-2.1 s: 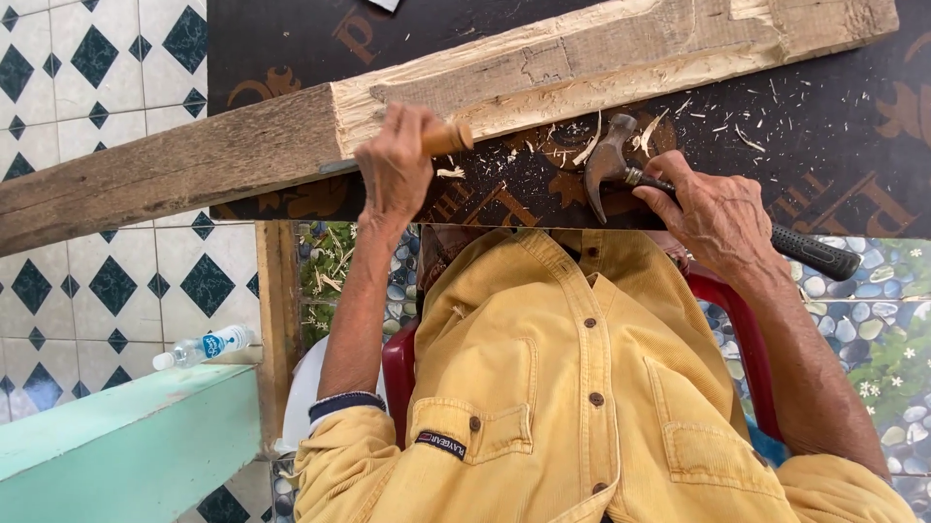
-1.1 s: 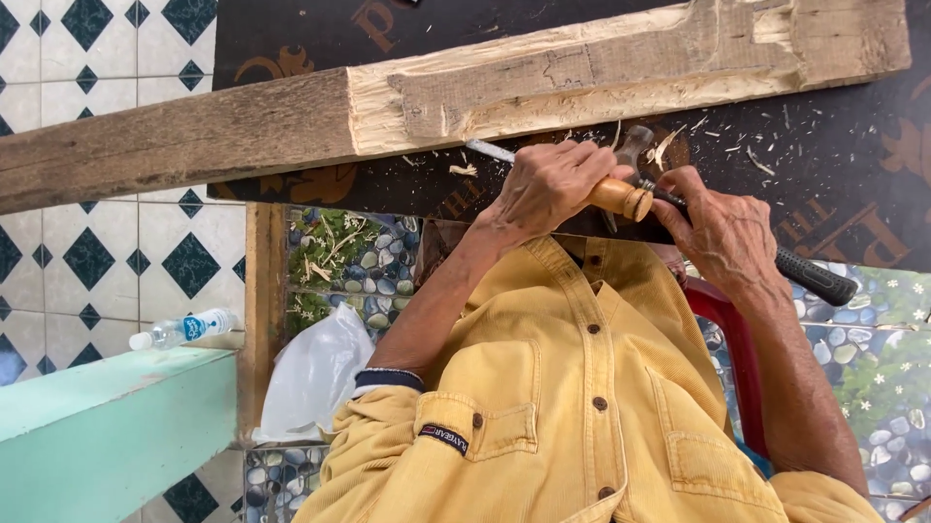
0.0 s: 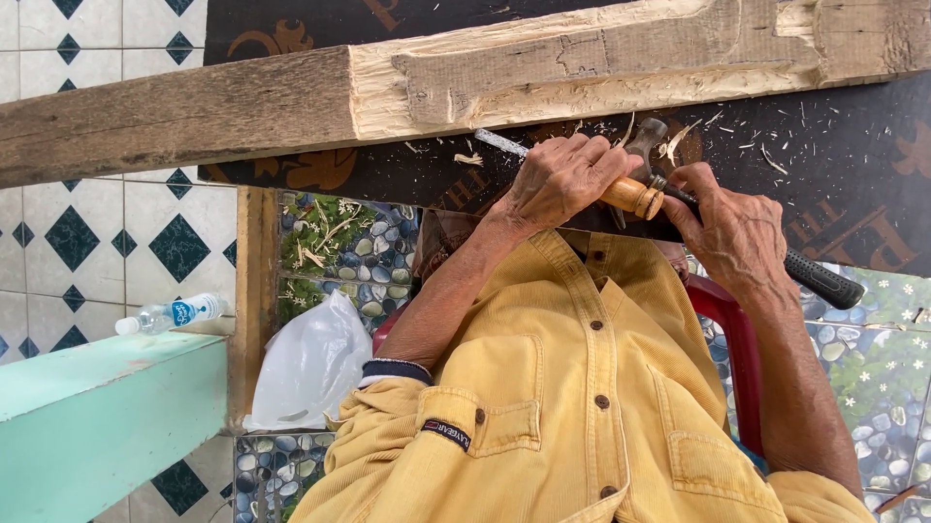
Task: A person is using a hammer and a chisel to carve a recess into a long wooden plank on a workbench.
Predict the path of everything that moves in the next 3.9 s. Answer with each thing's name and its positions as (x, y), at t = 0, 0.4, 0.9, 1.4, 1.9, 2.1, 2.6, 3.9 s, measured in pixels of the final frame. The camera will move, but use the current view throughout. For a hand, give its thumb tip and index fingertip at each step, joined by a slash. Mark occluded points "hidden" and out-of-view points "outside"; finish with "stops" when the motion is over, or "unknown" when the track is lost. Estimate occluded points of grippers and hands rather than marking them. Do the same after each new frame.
chisel with wooden handle: (570, 173) (570, 170) (568, 175) (563, 155) (565, 150) (568, 149) (567, 142) (452, 171)
claw hammer with black grip: (727, 227) (728, 226) (726, 226) (781, 192) (727, 199) (725, 192) (727, 176) (734, 222)
left hand: (639, 162)/(618, 163) (635, 157)/(624, 158) (635, 171)/(608, 172) (629, 145)/(607, 144) (627, 145)/(610, 134) (631, 139)/(611, 134) (627, 129)/(609, 127) (483, 150)/(487, 106)
right hand: (669, 201)/(685, 184) (670, 200)/(684, 183) (663, 201)/(683, 183) (761, 207)/(743, 196) (711, 213)/(707, 197) (715, 196)/(716, 179) (714, 182)/(717, 168) (668, 203)/(690, 182)

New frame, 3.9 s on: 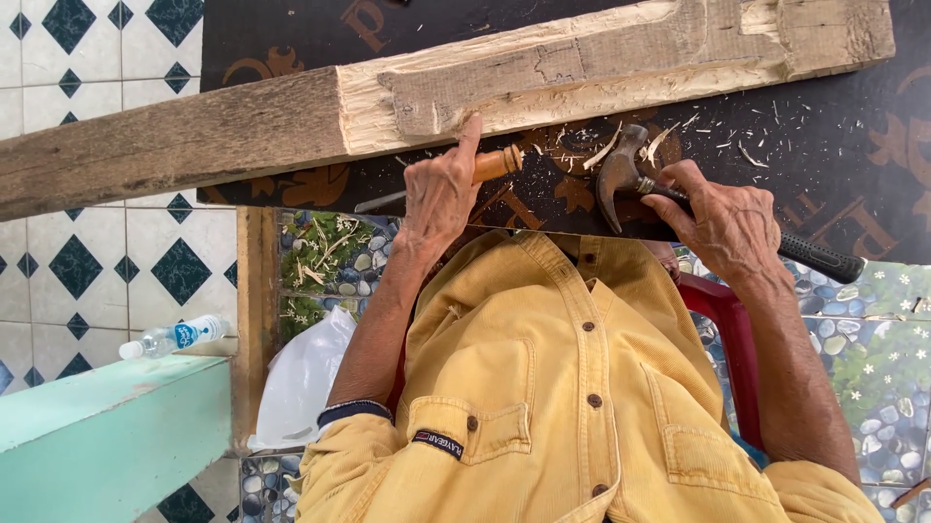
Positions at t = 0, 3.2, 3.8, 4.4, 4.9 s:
chisel with wooden handle: (441, 180) (437, 208) (446, 203) (438, 209) (492, 230)
claw hammer with black grip: (716, 216) (705, 174) (705, 174) (705, 174) (714, 175)
left hand: (470, 159)/(471, 117) (478, 201)/(465, 140) (482, 190)/(464, 138) (468, 191)/(462, 141) (555, 225)/(544, 187)

